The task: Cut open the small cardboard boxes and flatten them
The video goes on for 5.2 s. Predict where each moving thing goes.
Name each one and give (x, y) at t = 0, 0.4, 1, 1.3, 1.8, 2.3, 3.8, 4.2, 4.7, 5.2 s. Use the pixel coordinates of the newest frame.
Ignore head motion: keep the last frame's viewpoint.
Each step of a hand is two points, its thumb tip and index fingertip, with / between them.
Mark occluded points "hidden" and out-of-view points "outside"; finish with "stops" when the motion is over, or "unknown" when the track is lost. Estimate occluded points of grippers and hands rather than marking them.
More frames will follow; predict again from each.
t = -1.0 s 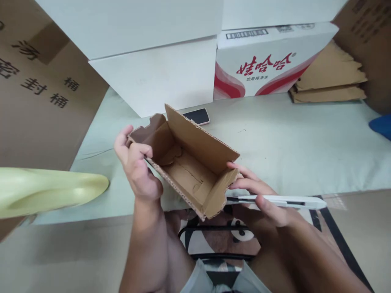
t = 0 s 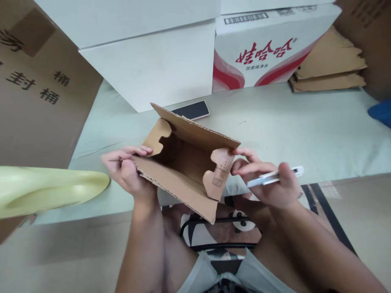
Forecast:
small brown cardboard box: (185, 163) (187, 163) (188, 164) (191, 164) (185, 155) (192, 135) (211, 173) (204, 174) stops
white utility knife: (275, 177) (268, 188) (268, 189) (269, 190) (267, 167) (275, 178) (304, 205) (262, 216) (253, 208) (254, 210)
left hand: (132, 159)/(127, 160) (131, 159)/(127, 159) (148, 152)/(147, 136) (160, 152)/(165, 136) (145, 150)/(150, 134) (139, 143)/(156, 142) (190, 162)/(194, 146) (189, 165)/(194, 148) stops
right hand: (293, 162)/(244, 172) (265, 184)/(223, 177) (268, 185)/(224, 188) (264, 186)/(225, 188) (266, 150)/(233, 155) (286, 164)/(243, 147) (259, 180)/(240, 172) (214, 178)/(211, 178) (218, 178)/(214, 176) (219, 176)/(215, 176)

